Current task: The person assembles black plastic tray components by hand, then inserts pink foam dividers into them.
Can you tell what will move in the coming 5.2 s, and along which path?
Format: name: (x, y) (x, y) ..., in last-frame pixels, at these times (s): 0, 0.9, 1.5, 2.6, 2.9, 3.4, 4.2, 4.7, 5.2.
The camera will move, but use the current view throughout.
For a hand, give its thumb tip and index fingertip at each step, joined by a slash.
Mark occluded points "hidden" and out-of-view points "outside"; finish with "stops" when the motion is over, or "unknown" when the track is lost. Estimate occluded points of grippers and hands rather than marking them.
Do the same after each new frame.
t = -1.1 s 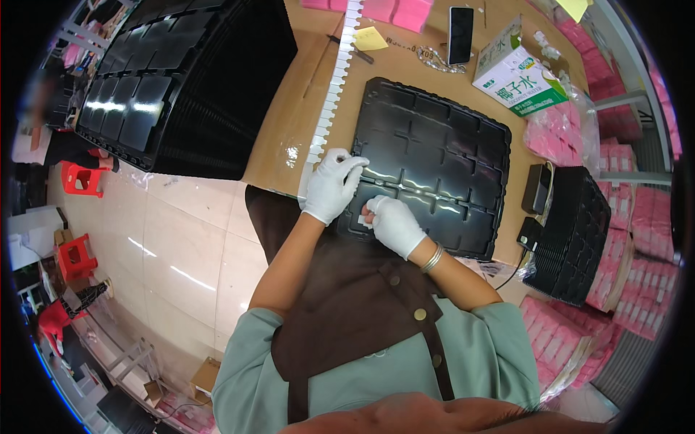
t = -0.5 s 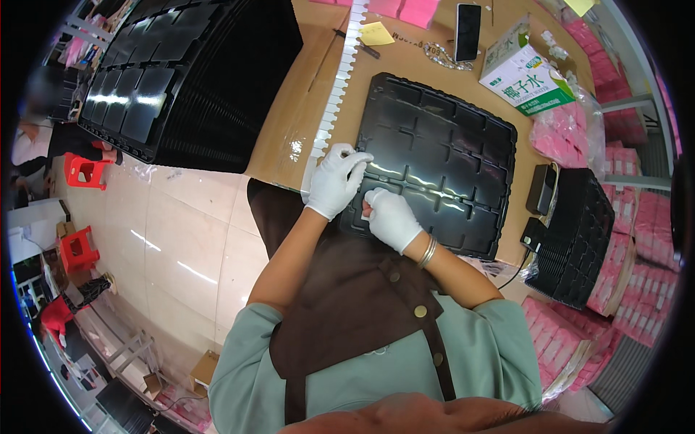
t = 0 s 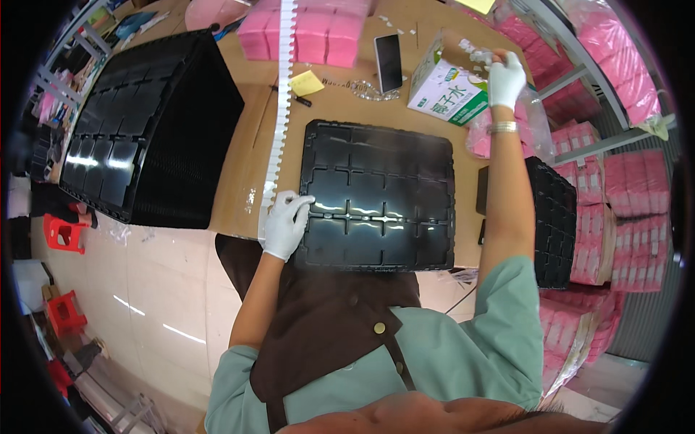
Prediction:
pink foam divider sheet: hidden (524, 126) (397, 174) (383, 197) (382, 191) stops
left hand: (307, 208)/(310, 201) (281, 199)/(285, 196) (349, 187)/(350, 187) (321, 246)/(302, 216) (310, 236)/(286, 207) (368, 177)/(361, 146) (342, 155)/(329, 135) (314, 268)/(321, 242) (286, 224)/(293, 214)
right hand: (488, 61)/(485, 59) (529, 126)/(524, 124) (414, 213)/(419, 205) (439, 240)/(438, 250) (458, 232)/(460, 236) (400, 168)/(423, 146) (413, 167)/(433, 148) (435, 265)/(433, 250) (398, 248)/(394, 241)

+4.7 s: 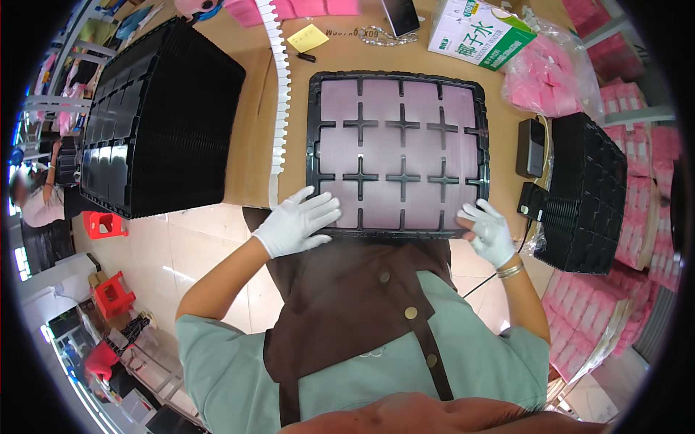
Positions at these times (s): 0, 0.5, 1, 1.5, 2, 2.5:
left hand: (329, 236)/(337, 208) (297, 191)/(303, 180) (290, 211)/(292, 202) (307, 219)/(308, 209) (320, 222)/(312, 210) (336, 215)/(300, 185)
right hand: (465, 234)/(463, 217) (421, 215)/(415, 208) (333, 212)/(336, 211) (360, 196)/(351, 194) (356, 235)/(346, 224) (477, 193)/(481, 191)

